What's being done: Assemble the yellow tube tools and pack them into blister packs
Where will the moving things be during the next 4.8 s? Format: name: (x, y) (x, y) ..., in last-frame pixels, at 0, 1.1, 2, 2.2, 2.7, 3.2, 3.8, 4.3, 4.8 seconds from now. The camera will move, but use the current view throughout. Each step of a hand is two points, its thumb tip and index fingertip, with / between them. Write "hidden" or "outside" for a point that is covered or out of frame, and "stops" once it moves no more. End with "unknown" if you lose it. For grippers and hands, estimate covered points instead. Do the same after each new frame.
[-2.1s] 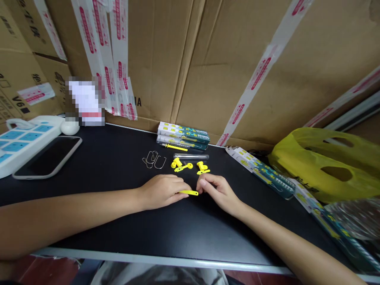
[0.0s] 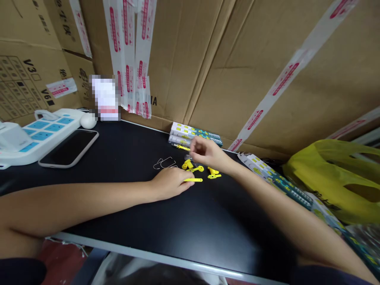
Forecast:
yellow plastic rod with metal spring: (190, 180) (190, 187) (194, 187) (196, 192) (196, 187) (192, 189) (194, 188) (190, 191) (193, 192)
bent metal wire hook: (189, 157) (203, 193) (205, 182) (206, 187) hidden hidden (198, 193) hidden hidden
left hand: (194, 183)/(192, 185) (202, 193)/(195, 190) (199, 189)/(197, 188) (200, 194)/(193, 194) (197, 189)/(192, 192) (196, 193)/(191, 195) (198, 189)/(195, 192) (197, 194)/(193, 194) (194, 193)/(189, 194)
right hand: (191, 156)/(194, 155) (200, 194)/(201, 198) (205, 186)/(207, 189) (204, 185)/(208, 188) (202, 190)/(207, 194) (203, 192)/(205, 197) (203, 193)/(205, 197) (203, 193)/(206, 198) (200, 195)/(204, 198)

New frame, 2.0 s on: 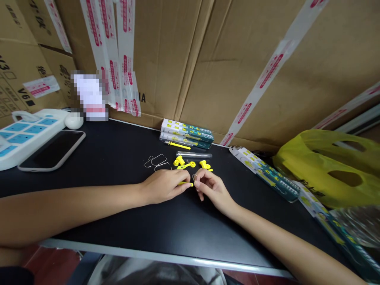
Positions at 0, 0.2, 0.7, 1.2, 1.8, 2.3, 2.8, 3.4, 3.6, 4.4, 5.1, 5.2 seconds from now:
bent metal wire hook: (195, 178) (196, 183) hidden hidden (189, 190) hidden hidden hidden hidden (187, 194) stops
left hand: (190, 185)/(188, 184) (190, 190)/(184, 190) (188, 185)/(183, 188) (187, 189)/(183, 191) (188, 185)/(185, 188) (188, 190)/(184, 191) (185, 190)/(180, 191) (185, 191)/(179, 193) stops
right hand: (194, 182)/(198, 184) (194, 181)/(198, 183) (192, 186)/(197, 189) (193, 188)/(196, 193) (193, 189)/(196, 193) (193, 189)/(196, 194) (191, 191)/(195, 194) stops

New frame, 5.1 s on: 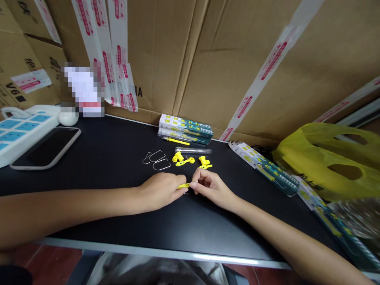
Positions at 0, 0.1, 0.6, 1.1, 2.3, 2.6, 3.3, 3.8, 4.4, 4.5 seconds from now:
yellow plastic rod with metal spring: (182, 186) (182, 187) (188, 186) (164, 201) (187, 187) (187, 188) (188, 189) (188, 188) (186, 191) (186, 190)
left hand: (186, 189)/(179, 192) (185, 189)/(179, 192) (186, 186)/(180, 192) (186, 188)/(184, 196) (185, 188)/(183, 197) (185, 189)/(182, 197) (186, 190)/(184, 200) (189, 190)/(185, 195) (187, 191)/(183, 197) (187, 191)/(182, 197)
right hand: (190, 186)/(196, 187) (190, 188)/(195, 189) (193, 186)/(197, 191) (192, 189)/(196, 193) (191, 190)/(198, 193) (190, 190)/(197, 192) (190, 189)/(198, 194) (190, 186)/(198, 192) (193, 194)/(197, 197) (194, 196)/(197, 198)

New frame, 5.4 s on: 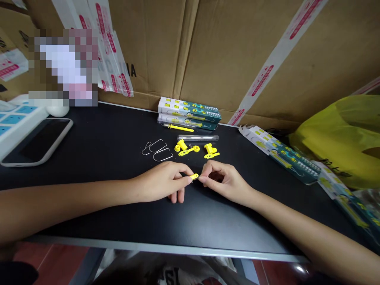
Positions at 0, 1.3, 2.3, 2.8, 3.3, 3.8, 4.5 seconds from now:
yellow plastic rod with metal spring: (194, 177) (190, 179) (193, 182) (197, 182) (184, 173) (189, 149) (189, 152)
yellow round plastic cap: hidden hidden hidden hidden (174, 173) (195, 163) (186, 176)
left hand: (195, 180)/(196, 183) (189, 182)/(189, 192) (192, 187)/(199, 173) (196, 187)/(202, 170) (192, 156)/(191, 145) (198, 156)/(195, 150) (197, 161)/(194, 158)
right hand: (199, 180)/(205, 182) (196, 179)/(204, 183) (203, 189)/(200, 192) (201, 185)/(203, 178) (203, 173)/(207, 175) (199, 173)/(204, 176) (192, 184)/(192, 179)

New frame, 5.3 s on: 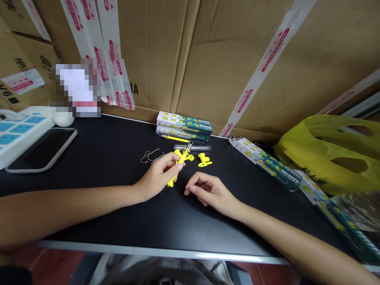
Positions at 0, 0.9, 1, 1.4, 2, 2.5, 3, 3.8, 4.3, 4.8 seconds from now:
yellow plastic rod with metal spring: (180, 162) (179, 178) (180, 179) (183, 184) (188, 186) (183, 178) (177, 173) (182, 180) stops
yellow round plastic cap: (171, 183) (166, 195) (166, 197) (163, 201) (162, 202) (166, 196) (164, 198) (160, 201) stops
bent metal wire hook: hidden (163, 199) (162, 201) hidden hidden hidden hidden (155, 204) stops
flat yellow plastic link with holes: (205, 164) (203, 165) (204, 165) (203, 163) (204, 176) (205, 171) (206, 168) (199, 173) (199, 177) (198, 177)
left hand: (184, 165)/(181, 167) (189, 174)/(182, 176) (190, 178)/(183, 179) (189, 187)/(184, 188) (190, 190)/(186, 191) (191, 183)/(181, 180) (187, 176)/(187, 174) (187, 182)/(190, 174) (187, 183)/(185, 181) (187, 185)/(184, 183)
right hand: (189, 187)/(188, 190) (206, 168)/(201, 166) (208, 167)/(203, 165) (204, 168)/(201, 168) (204, 171)/(202, 173) (205, 171)/(205, 172) (208, 168)/(205, 169) (200, 171)/(199, 173) (198, 175)/(200, 175) (198, 173)/(200, 178)

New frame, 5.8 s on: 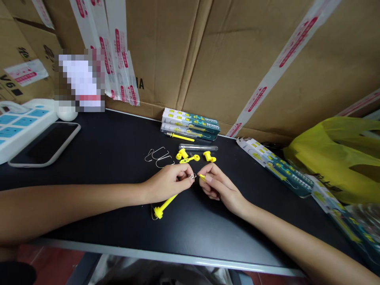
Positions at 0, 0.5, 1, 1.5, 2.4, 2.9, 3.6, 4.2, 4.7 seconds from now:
yellow round plastic cap: (159, 212) (162, 215) (161, 217) (161, 216) (161, 216) (156, 210) (150, 212) (152, 209) (153, 210)
bent metal wire hook: (152, 213) (153, 215) (154, 218) (153, 217) (154, 218) (150, 214) (144, 210) (142, 207) (142, 207)
flat yellow plastic link with holes: (203, 177) (202, 182) (202, 182) (200, 179) (198, 180) (200, 186) (202, 183) (201, 178) (202, 178)
left hand: (195, 180)/(193, 184) (197, 181)/(191, 187) (196, 180)/(190, 186) (196, 180)/(190, 187) (196, 180)/(192, 187) (194, 183)/(191, 193) (197, 184)/(189, 199) (197, 181)/(197, 193) (199, 184)/(199, 192)
right hand: (204, 176)/(202, 178) (202, 178)/(201, 179) (202, 179)/(202, 180) (202, 177)/(205, 180) (201, 182)/(205, 183) (199, 190)/(203, 191) (208, 184)/(207, 191) (217, 160)/(215, 153) (212, 152)/(210, 148)

